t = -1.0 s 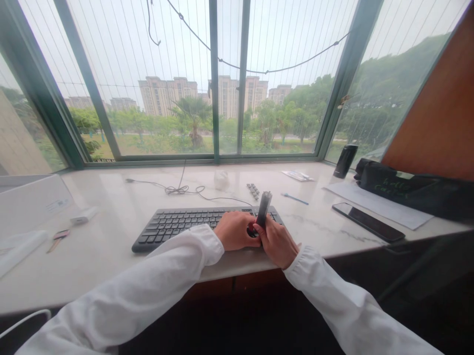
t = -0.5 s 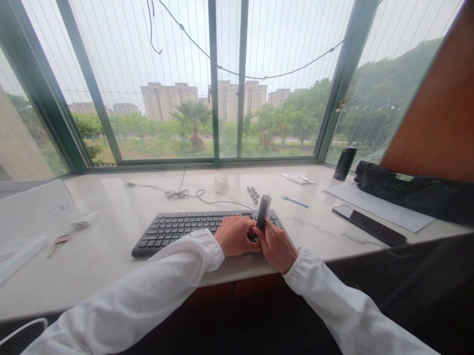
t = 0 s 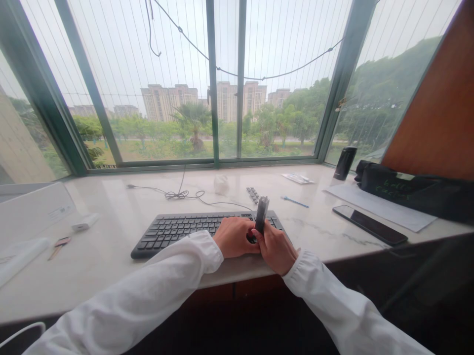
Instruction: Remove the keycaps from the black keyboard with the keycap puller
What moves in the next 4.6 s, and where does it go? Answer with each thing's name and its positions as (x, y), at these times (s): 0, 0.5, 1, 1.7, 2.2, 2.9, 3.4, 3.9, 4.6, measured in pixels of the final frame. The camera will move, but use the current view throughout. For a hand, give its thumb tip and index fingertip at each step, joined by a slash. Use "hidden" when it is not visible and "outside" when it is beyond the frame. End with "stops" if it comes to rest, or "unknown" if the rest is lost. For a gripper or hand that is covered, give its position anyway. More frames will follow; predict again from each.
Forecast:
dark gray keycap puller: (261, 216) (260, 216) (260, 216) (259, 219) (259, 214) (262, 221) (263, 219) (264, 206) (268, 200)
right hand: (256, 231)/(254, 229) (255, 230)/(253, 230) (255, 231)/(254, 230) (254, 232)/(253, 230) (254, 229)/(253, 227) (256, 233)/(254, 231) (256, 232)/(254, 230) (256, 221)/(256, 224) (260, 218)/(262, 214)

